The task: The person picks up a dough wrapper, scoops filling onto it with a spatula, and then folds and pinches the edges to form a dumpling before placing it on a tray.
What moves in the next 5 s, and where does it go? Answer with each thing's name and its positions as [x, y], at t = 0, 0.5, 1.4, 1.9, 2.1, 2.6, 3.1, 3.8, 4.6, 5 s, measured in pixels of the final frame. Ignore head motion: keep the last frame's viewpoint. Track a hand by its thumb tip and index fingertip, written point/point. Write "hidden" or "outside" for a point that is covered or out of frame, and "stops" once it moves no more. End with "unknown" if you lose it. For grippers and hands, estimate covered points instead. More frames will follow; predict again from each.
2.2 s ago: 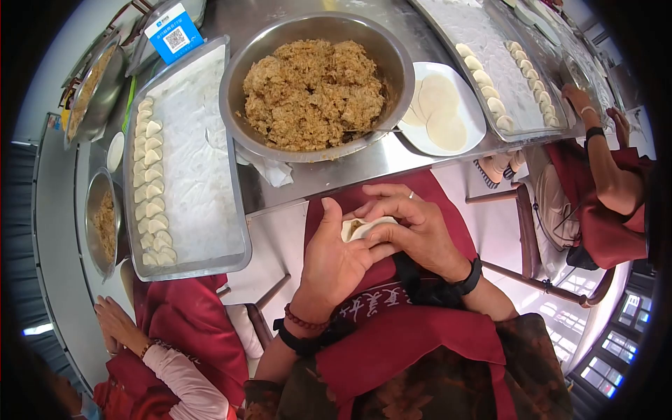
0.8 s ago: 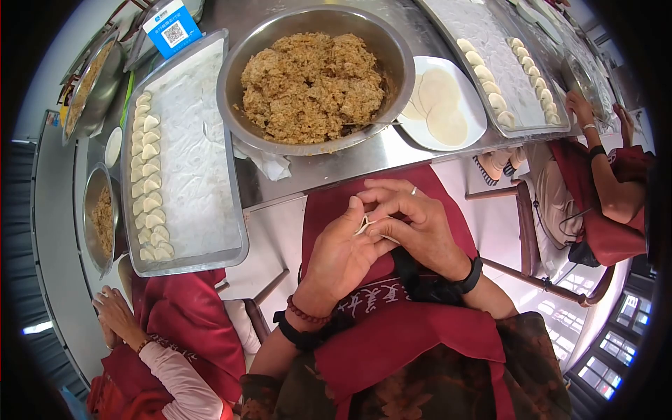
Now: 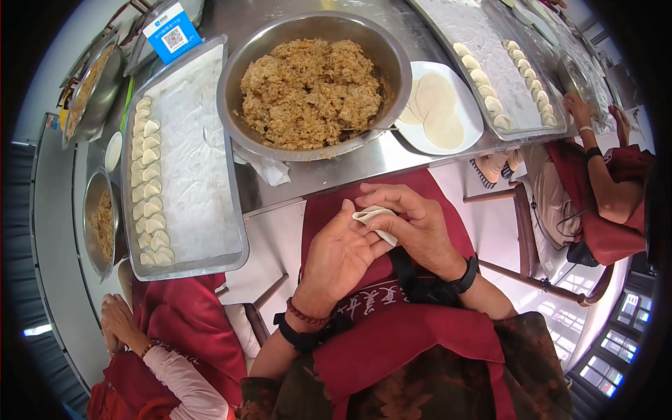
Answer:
left hand: [343, 199]/[380, 200] [359, 208]/[385, 207] [337, 197]/[384, 199] [335, 197]/[386, 199] [333, 198]/[385, 199] [342, 204]/[377, 197] [353, 210]/[378, 201] [354, 212]/[375, 198] [347, 210]/[371, 195] [341, 204]/[372, 194]
right hand: [375, 218]/[370, 208] [373, 223]/[372, 205] [372, 230]/[364, 221] [374, 231]/[363, 225] [372, 232]/[362, 221] [374, 226]/[366, 217] [377, 222]/[369, 213] [377, 231]/[365, 204] [377, 232]/[369, 211] [376, 226]/[371, 219]

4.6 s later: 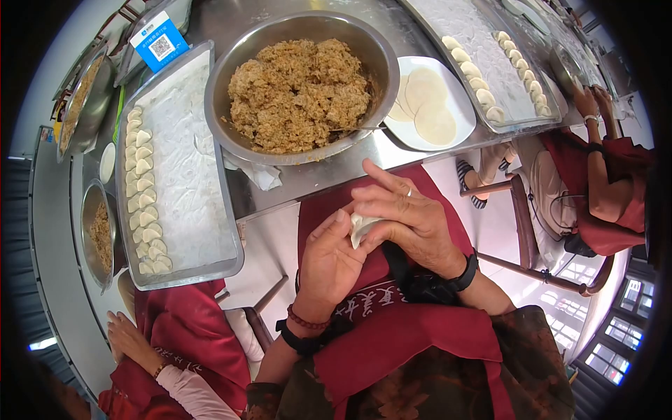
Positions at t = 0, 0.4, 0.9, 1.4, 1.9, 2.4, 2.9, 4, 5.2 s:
folded white dumpling: [362, 227] [366, 223] [365, 231] [367, 235] [382, 224] [456, 133] [468, 39] [442, 31] [441, 32]
left hand: [338, 213]/[363, 196] [332, 206]/[364, 194] [325, 200]/[369, 195] [326, 200]/[378, 204] [337, 180]/[389, 192] [372, 163]/[408, 182] [366, 172]/[387, 186] [370, 173]/[389, 185] [365, 195]/[387, 196]
right hand: [370, 234]/[360, 212] [368, 227]/[363, 220] [363, 242]/[363, 233] [371, 242]/[369, 235] [398, 212]/[386, 209] [466, 116]/[454, 113] [468, 26]/[463, 27] [447, 33]/[438, 25] [460, 116]/[464, 121]

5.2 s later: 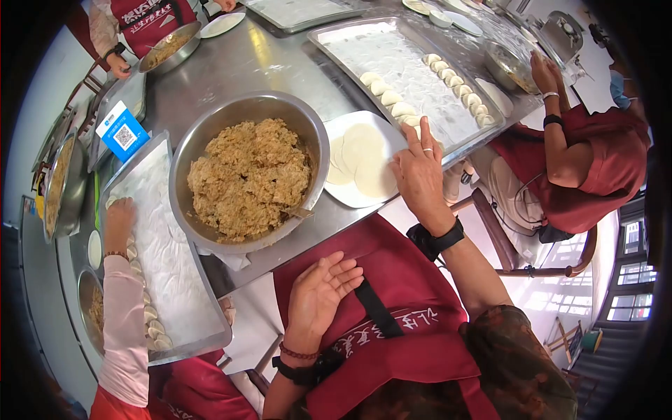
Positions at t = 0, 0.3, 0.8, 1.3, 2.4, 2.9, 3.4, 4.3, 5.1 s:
round dough wrapper: [375, 176] [375, 176] [374, 177] [363, 189] [288, 279] [285, 281] [285, 278] [261, 270] [253, 275]
flat metal spatula: [296, 211] [296, 211] [296, 211] [296, 211] [281, 213] [302, 165] [290, 188] [284, 216] [257, 278]
right hand: [397, 163]/[402, 166] [396, 165]/[400, 168] [383, 175]/[388, 167] [374, 188]/[376, 176] [296, 203]/[298, 194] [301, 165]/[299, 158] [305, 189]/[300, 182] [290, 212]/[286, 209] [300, 297]/[288, 298]

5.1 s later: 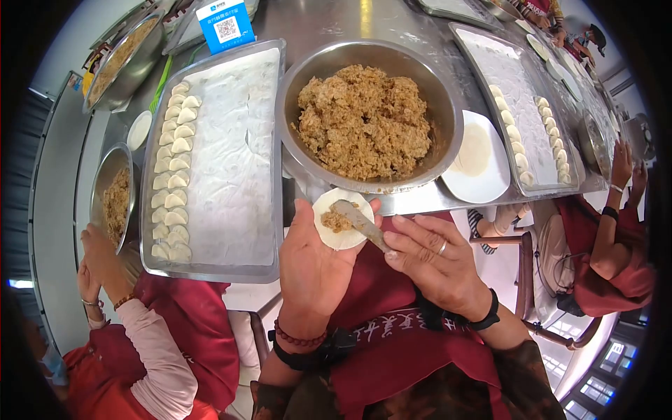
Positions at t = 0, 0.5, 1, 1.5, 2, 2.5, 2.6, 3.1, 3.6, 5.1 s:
round dough wrapper: [342, 218] [341, 225] [343, 223] [337, 212] [334, 207] [331, 212] [332, 215] [332, 223] [338, 223] [408, 244]
flat metal spatula: [362, 224] [360, 240] [379, 206] [396, 173] [383, 180] [353, 214] [357, 220] [364, 233] [396, 226] [442, 170]
left hand: [296, 202]/[345, 188] [295, 209]/[344, 200] [296, 204]/[345, 196] [292, 194]/[335, 182] [286, 189]/[329, 173] [284, 194]/[333, 181] [285, 199]/[335, 187] [287, 206]/[336, 198] [310, 204]/[341, 201] [386, 224]/[416, 215]
right hand: [401, 260]/[394, 256] [404, 268]/[396, 265] [438, 218]/[437, 197] [409, 176]/[405, 166] [413, 190]/[407, 177] [392, 248]/[392, 245] [398, 249]/[394, 247] [406, 258]/[397, 254] [430, 251]/[430, 240] [419, 262]/[421, 258]

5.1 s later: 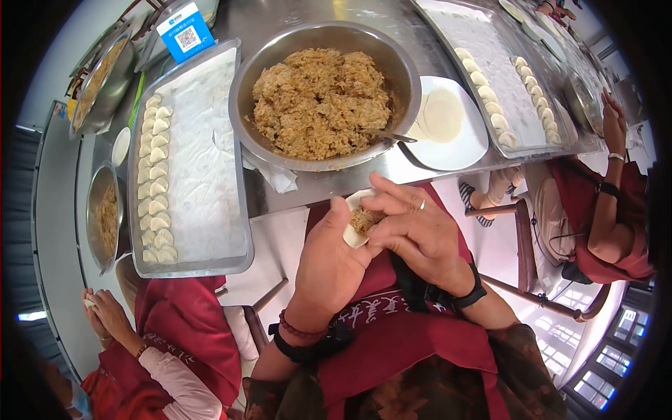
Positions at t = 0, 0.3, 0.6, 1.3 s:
left hand: [333, 200]/[369, 187] [377, 224]/[381, 193] [372, 225]/[375, 194] [362, 229]/[356, 181]
right hand: [377, 237]/[379, 232] [382, 222]/[381, 214] [378, 217]/[377, 209] [381, 215]/[369, 191]

